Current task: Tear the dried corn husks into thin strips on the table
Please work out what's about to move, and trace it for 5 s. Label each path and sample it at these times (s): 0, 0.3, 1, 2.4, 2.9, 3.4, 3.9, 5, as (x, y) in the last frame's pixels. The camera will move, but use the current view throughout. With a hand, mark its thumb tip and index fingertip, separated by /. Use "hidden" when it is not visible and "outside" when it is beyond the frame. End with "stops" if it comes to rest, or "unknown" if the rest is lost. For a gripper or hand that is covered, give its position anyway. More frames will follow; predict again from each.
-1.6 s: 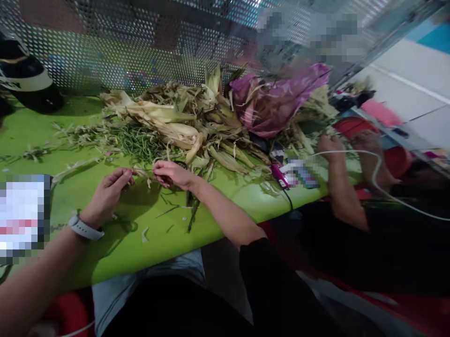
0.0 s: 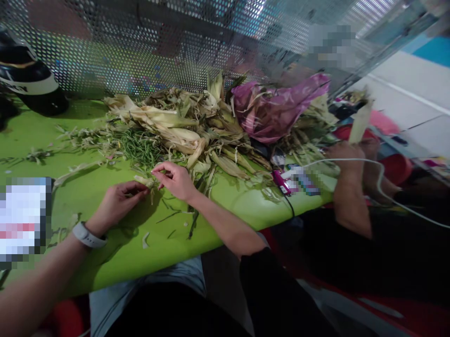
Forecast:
thin corn husk strip: (148, 183) (147, 185) (147, 186) (146, 183) (141, 183) (138, 184) (141, 185) (132, 192)
black-handled scissors: (180, 175) (180, 175) (180, 175) (180, 175) (180, 175) (180, 175) (171, 179) (191, 187)
left hand: (149, 194)/(149, 193) (145, 194)/(147, 184) (147, 191)/(149, 189) (132, 176)/(129, 181) (127, 172)/(127, 182) (145, 191)/(141, 181) (150, 189)/(145, 186) (142, 190)/(130, 191)
right hand: (153, 174)/(153, 176) (149, 185)/(150, 186) (150, 190)/(150, 192) (162, 159)/(170, 167) (161, 161)/(162, 165) (185, 191)/(187, 187) (176, 179)/(178, 171) (205, 183)/(202, 175)

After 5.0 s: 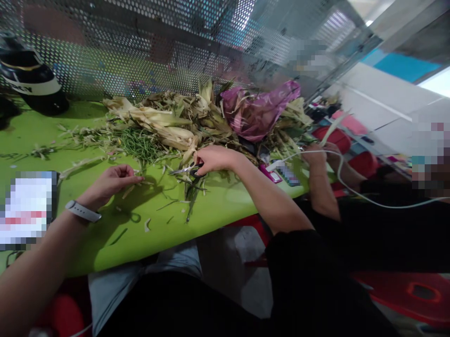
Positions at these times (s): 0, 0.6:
black-handled scissors: (188, 171) (164, 181)
left hand: (144, 179)/(133, 181) (132, 162)/(131, 173)
right hand: (199, 174)/(197, 167) (170, 187)/(170, 178)

